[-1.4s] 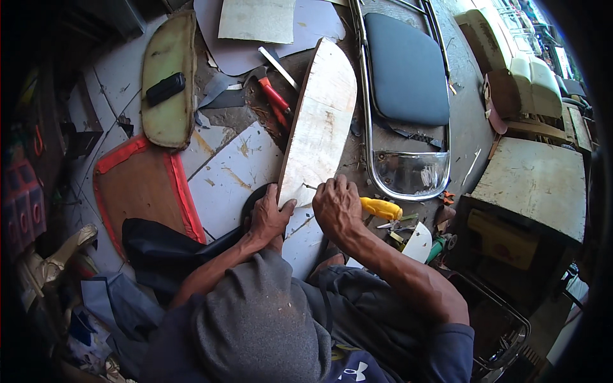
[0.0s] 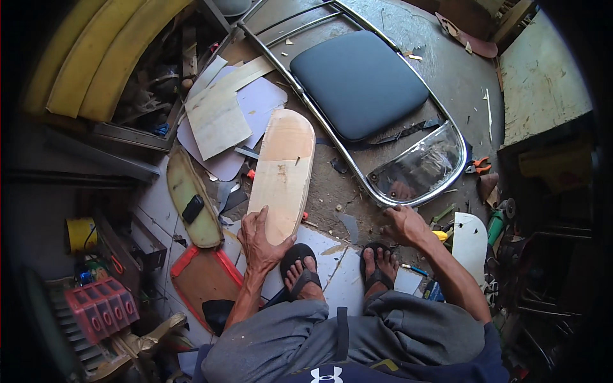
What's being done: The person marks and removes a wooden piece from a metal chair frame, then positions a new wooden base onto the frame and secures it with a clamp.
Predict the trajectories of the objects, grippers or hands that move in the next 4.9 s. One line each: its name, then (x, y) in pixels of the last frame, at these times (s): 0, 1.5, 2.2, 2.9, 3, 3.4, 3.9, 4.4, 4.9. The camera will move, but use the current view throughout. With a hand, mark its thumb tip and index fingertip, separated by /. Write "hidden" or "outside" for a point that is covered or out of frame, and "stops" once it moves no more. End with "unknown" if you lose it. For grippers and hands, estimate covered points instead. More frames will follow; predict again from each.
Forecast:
chrome folding chair with dark padded seat: (362, 96) (362, 96) (362, 96) (361, 91) (361, 90) (393, 61) (471, 29) outside outside
curved bare plywood backrest panel: (283, 174) (280, 179) (294, 183) (276, 184) (271, 185) (207, 176) (163, 149) (178, 155) (297, 158)
white backrest panel with holes: (469, 246) (469, 246) (458, 263) (472, 237) stops
left hand: (293, 239)/(265, 209) (265, 218)/(265, 215) (262, 225)/(267, 214) (240, 224)/(252, 220) (233, 226)/(244, 220) (191, 234)/(205, 223) (185, 212)/(189, 199) (183, 221)/(196, 203) (290, 90)/(280, 74)
right hand: (383, 231)/(386, 214) (457, 125)/(449, 124) (474, 242)/(485, 240) (441, 179)/(435, 182) (439, 171)/(431, 174) (534, 128)/(522, 128) unknown

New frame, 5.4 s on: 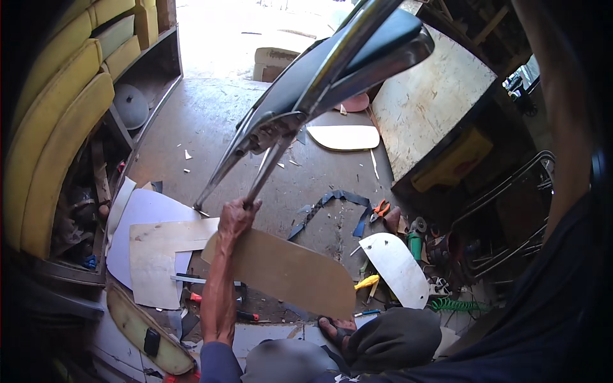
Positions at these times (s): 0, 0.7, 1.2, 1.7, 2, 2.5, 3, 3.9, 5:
chrome folding chair with dark padded seat: (330, 77) (378, 92) (327, 62) (251, 33) (238, 72) (375, 35) (401, 67) (326, 79) (459, 112)
left hand: (260, 202)/(250, 204) (314, 219)/(299, 213) (207, 262)/(194, 255) (208, 98)/(220, 102) (217, 110)/(225, 117) (335, 119)/(327, 125) unknown
right hand: (323, 323)/(333, 315) (405, 300)/(400, 294) unknown

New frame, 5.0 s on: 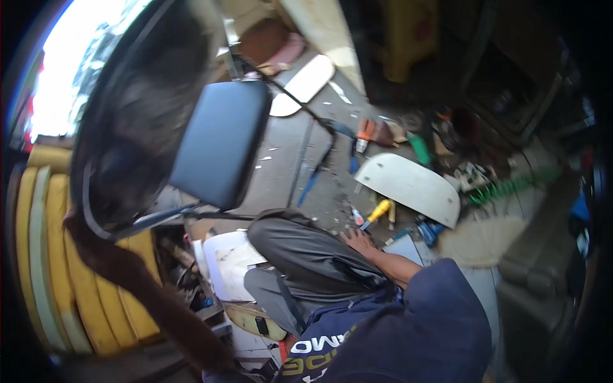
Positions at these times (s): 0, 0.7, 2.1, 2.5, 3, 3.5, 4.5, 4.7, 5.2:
chrome folding chair with dark padded seat: (211, 144) (192, 154) (184, 185) (184, 185) (182, 192) (183, 186) stops
curved bare plywood backrest panel: hidden (335, 195) (21, 184) (60, 194) (59, 224) (53, 252) (55, 243) (37, 267) (52, 194)
left hand: (69, 218)/(79, 199) (110, 199)/(91, 207) (77, 210)/(75, 203) (101, 233)/(119, 216) (101, 244)/(115, 221) (98, 257)/(108, 222) (122, 243)/(119, 218) (101, 242)/(93, 204) (110, 200)/(107, 192)
right hand: (347, 248)/(342, 234) (369, 175)/(368, 168) outside outside (134, 144)/(84, 108) (143, 121)/(130, 109) (135, 119)/(140, 99) (135, 118)/(141, 98) (122, 127)/(88, 101)

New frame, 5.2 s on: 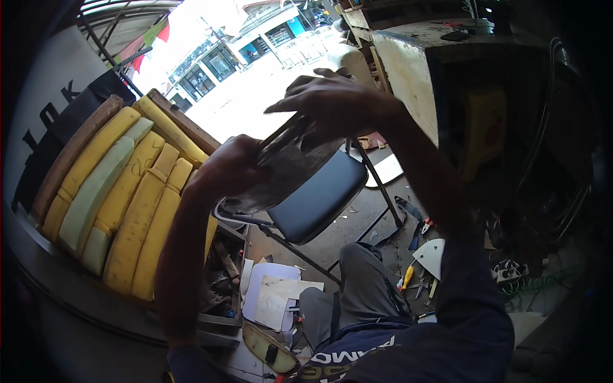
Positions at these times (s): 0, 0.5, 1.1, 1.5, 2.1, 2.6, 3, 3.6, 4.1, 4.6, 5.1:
chrome folding chair with dark padded seat: (311, 193) (326, 179) (327, 178) (325, 181) (335, 174) (320, 183) (315, 191) (286, 201) (285, 209) stops
curved bare plywood backrest panel: (280, 135) (297, 102) (294, 109) (293, 115) hidden hidden hidden (146, 78) (142, 64) (188, 85) (189, 85)
left hand: (270, 171)/(264, 166) (263, 173)/(261, 167) (267, 171)/(268, 164) (265, 174)/(264, 167) (243, 173)/(241, 165) (128, 166)/(126, 140) (103, 161)/(105, 139) (56, 154)/(51, 152) (46, 167)/(41, 159) (54, 159)/(50, 158) (56, 166)/(46, 160)
right hand: (310, 134)/(292, 103) (386, 206)/(385, 207) (312, 71)/(319, 77) (324, 92)/(317, 94) (342, 176)/(334, 181) (323, 249)/(316, 252) (323, 249)/(317, 250) (294, 248)/(283, 250) (238, 216)/(227, 193) (224, 218)/(214, 210) (226, 219)/(216, 209)

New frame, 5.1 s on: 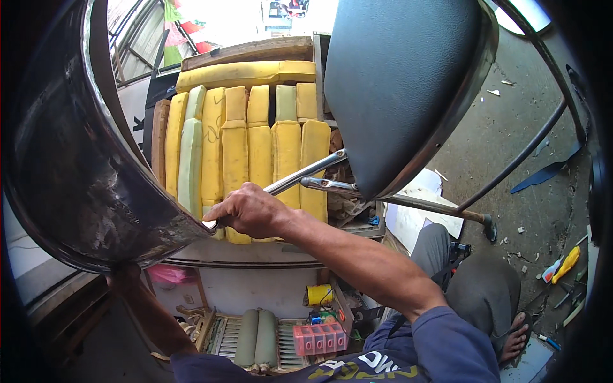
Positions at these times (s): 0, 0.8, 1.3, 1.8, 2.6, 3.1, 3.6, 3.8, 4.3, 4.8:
chrome folding chair with dark padded seat: (388, 101) (378, 87) (375, 75) (379, 78) (194, 160) (185, 252) (228, 227) (183, 230) (203, 258) (377, 113)
curved bare plywood backrest panel: (120, 120) (132, 85) (144, 57) hidden (83, 130) (78, 171) (88, 154) (107, 267) (258, 358) (444, 299)
left hand: (118, 249)/(113, 252) (124, 247)/(115, 243) (135, 234)/(127, 224) (132, 235)/(126, 219) (178, 247)/(179, 220) (187, 226)/(185, 213) (175, 246)/(188, 232) (169, 295)/(193, 278) (255, 308)/(271, 305) (391, 278)/(392, 254)
right hand: (228, 217)/(207, 219) (183, 182)/(155, 163) (74, 103)/(83, 105) (54, 109)/(77, 109) (127, 34)/(144, 84) unknown

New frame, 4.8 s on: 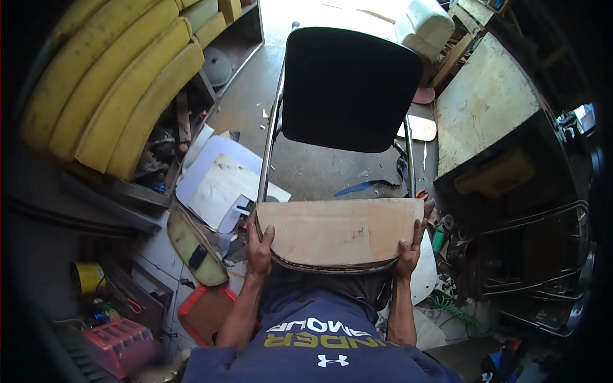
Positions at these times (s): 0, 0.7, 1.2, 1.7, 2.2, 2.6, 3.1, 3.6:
chrome folding chair with dark padded seat: (350, 105) (347, 120) (348, 123) (343, 133) stops
curved bare plywood backrest panel: (340, 233) (332, 257) (336, 252) (340, 256) (333, 258) stops
left hand: (272, 228)/(259, 208) (269, 252)/(248, 238) (279, 249)/(258, 230) (337, 252)/(334, 232) (335, 246)/(330, 233) (334, 239)/(328, 229) (337, 239)/(334, 233) (340, 238)/(337, 233)
right hand: (401, 242)/(416, 220) (404, 254)/(415, 249) (400, 254)/(412, 249) (390, 253)/(407, 237) (369, 251)/(380, 236) (369, 236)/(376, 229) stops

